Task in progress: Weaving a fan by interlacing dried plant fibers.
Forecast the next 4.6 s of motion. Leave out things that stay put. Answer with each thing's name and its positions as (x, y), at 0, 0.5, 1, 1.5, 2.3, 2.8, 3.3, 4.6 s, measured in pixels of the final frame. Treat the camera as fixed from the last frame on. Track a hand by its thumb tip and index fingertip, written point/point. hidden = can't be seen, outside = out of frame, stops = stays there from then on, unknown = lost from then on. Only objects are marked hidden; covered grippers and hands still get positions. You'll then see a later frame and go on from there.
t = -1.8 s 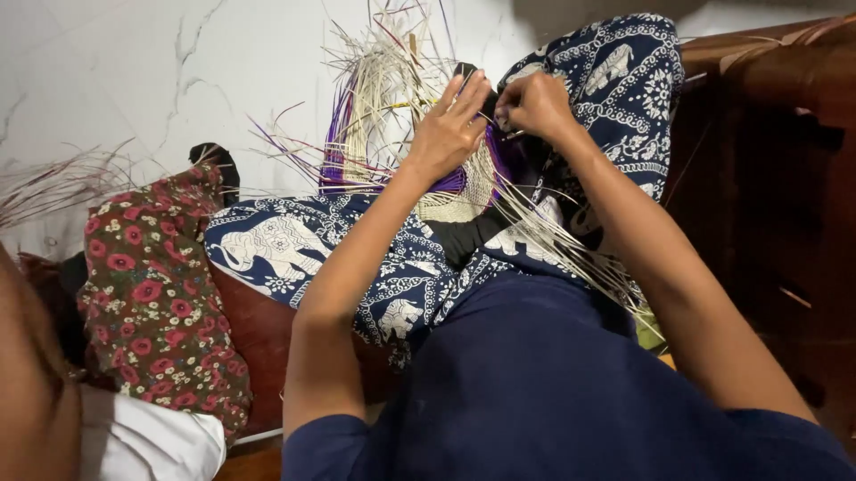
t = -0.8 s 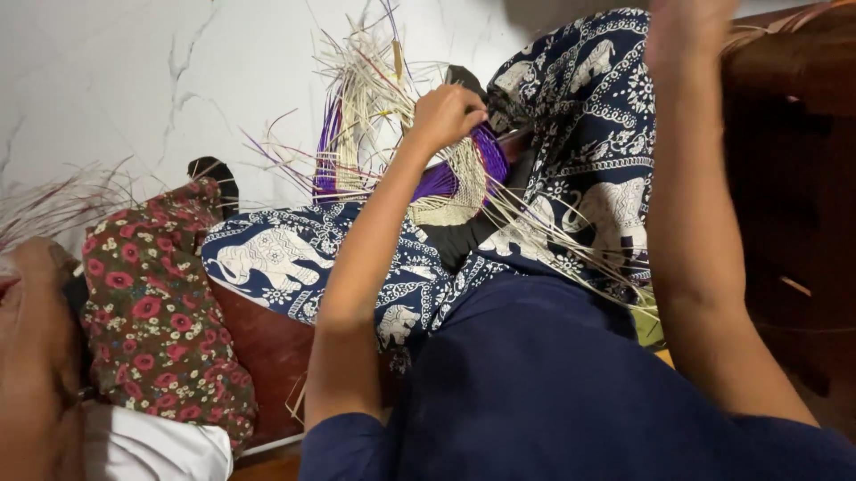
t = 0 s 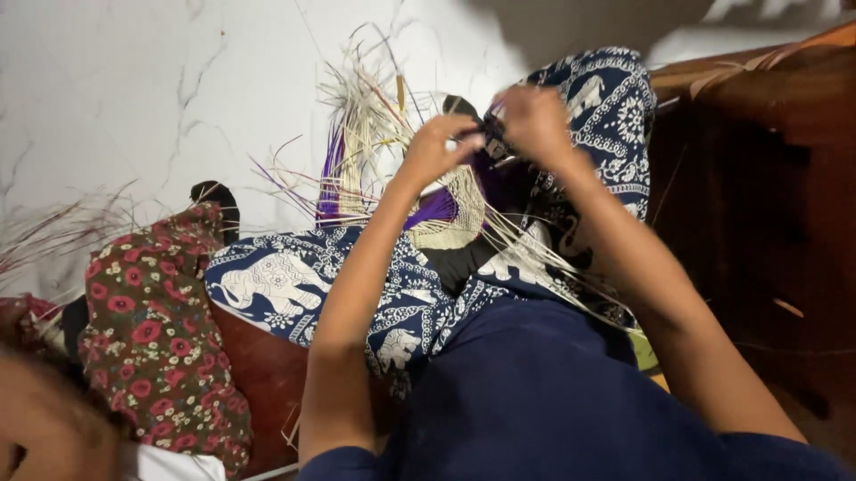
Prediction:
left hand: (478, 139)/(474, 139) (477, 141)/(468, 139) (478, 140)/(466, 145) (478, 130)/(475, 133) (432, 197)/(426, 197) (374, 225)/(378, 224) (309, 110)/(307, 95) (429, 192)/(427, 193)
right hand: (497, 112)/(494, 108) (479, 160)/(476, 143) (471, 151)/(484, 149) (503, 156)/(498, 154) (473, 153)/(470, 149) (454, 151)/(460, 138) (451, 165)/(440, 185) (435, 177)/(441, 171)

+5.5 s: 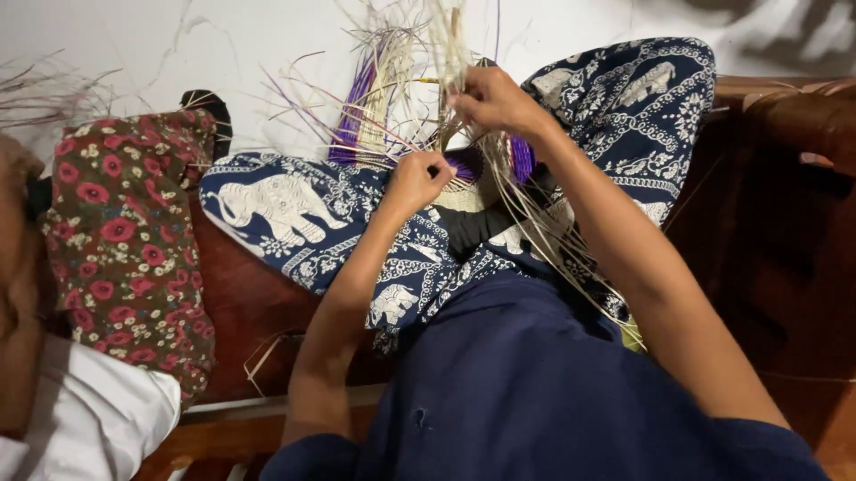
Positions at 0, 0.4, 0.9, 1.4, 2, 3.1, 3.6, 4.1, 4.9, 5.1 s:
left hand: (457, 171)/(450, 183) (437, 188)/(434, 201) (439, 195)/(434, 198) (279, 150)/(283, 152) (312, 302)/(297, 311) (405, 98)/(406, 98) (475, 141)/(475, 135) (476, 145)/(484, 138) (474, 140)/(477, 135) (479, 145)/(480, 139)
right hand: (451, 101)/(450, 105) (455, 62)/(443, 36) (455, 203)/(439, 190) (457, 199)/(448, 194) (444, 203)/(436, 191) (487, 139)/(476, 134) (496, 164)/(486, 161) (475, 139)/(484, 138) (477, 139)/(483, 130) (482, 145)/(487, 140)

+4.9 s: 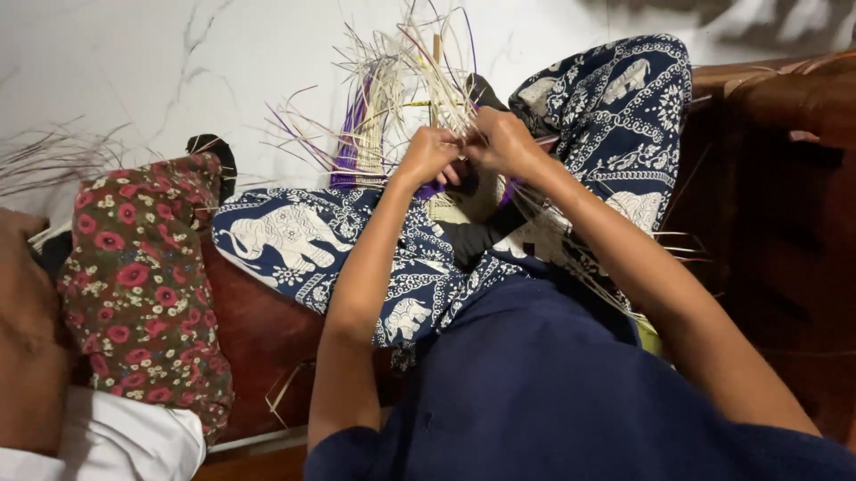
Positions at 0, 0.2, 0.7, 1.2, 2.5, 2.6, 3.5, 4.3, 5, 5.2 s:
right hand: (465, 149)/(470, 141) (471, 155)/(474, 150) (482, 148)/(488, 148) (476, 130)/(476, 118) (475, 116)/(477, 108) (472, 131)/(480, 134) (489, 142)/(497, 146) (498, 148)/(506, 155) (489, 137)/(503, 138) (484, 122)/(501, 124)

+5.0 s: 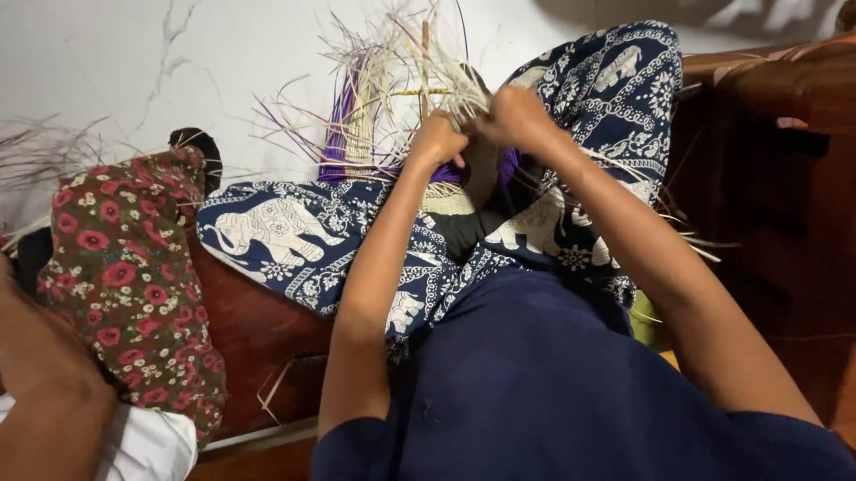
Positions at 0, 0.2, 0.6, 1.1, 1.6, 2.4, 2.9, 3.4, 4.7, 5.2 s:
left hand: (461, 142)/(454, 133) (462, 135)/(457, 134) (471, 135)/(451, 124) (463, 129)/(466, 127) (474, 137)/(469, 127) (476, 132)/(470, 115) (471, 126)/(465, 117) (479, 132)/(470, 120) (469, 125)/(466, 117) (478, 118)/(473, 120)
right hand: (478, 130)/(493, 131) (473, 114)/(491, 116) (489, 130)/(500, 140) (466, 129)/(479, 131) (484, 113)/(490, 127) (483, 123)/(501, 132) (481, 115)/(489, 107) (491, 128)/(510, 124) (468, 112)/(482, 113) (490, 141)/(505, 131)

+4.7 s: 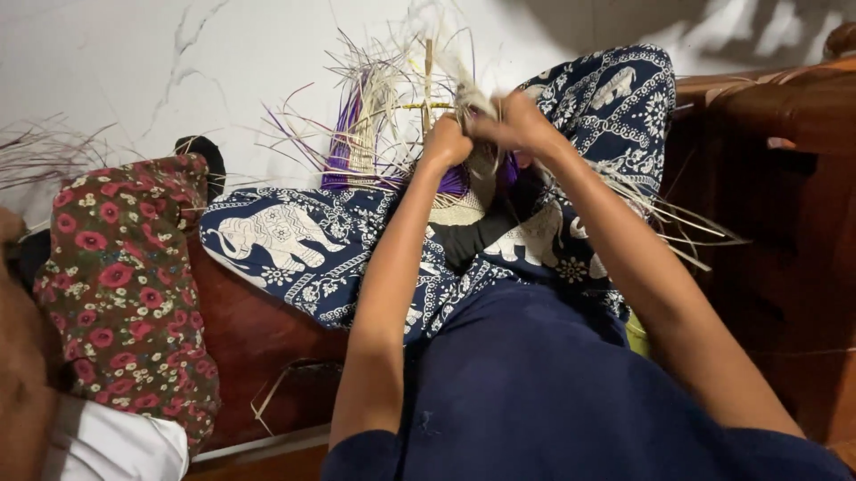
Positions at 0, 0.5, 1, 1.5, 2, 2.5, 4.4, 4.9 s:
left hand: (471, 139)/(467, 132) (479, 133)/(475, 135) (480, 142)/(474, 148) (475, 141)/(468, 135) (482, 142)/(476, 142) (485, 130)/(470, 142) unknown
right hand: (470, 126)/(484, 128) (491, 155)/(505, 146) (500, 139)/(506, 142) (489, 109)/(495, 123) (504, 147)/(519, 156) (489, 119)/(496, 119) (547, 198)/(548, 190) (551, 201)/(556, 201)

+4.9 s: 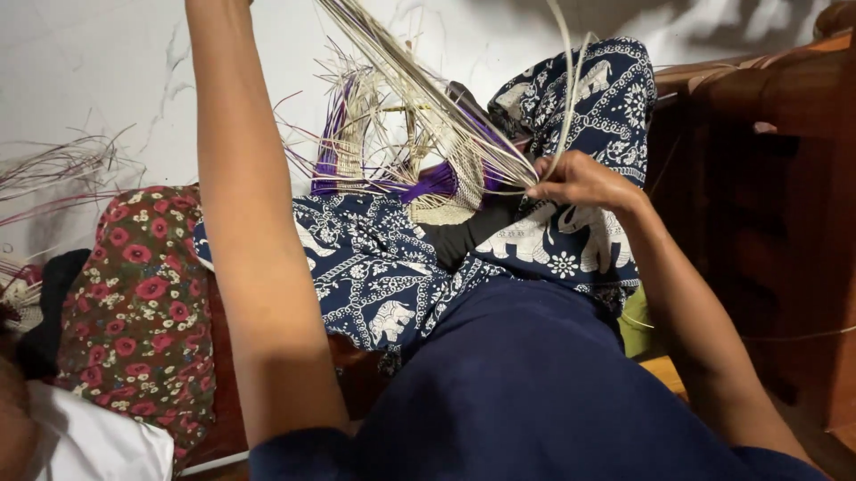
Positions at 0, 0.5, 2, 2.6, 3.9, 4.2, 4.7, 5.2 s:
right hand: (531, 195)/(536, 194) (533, 190)/(535, 186) (502, 122)/(495, 127) (480, 115)/(477, 119) (474, 136)/(469, 131) (470, 144)/(473, 127) (477, 115)/(499, 124) (483, 111)/(480, 103)

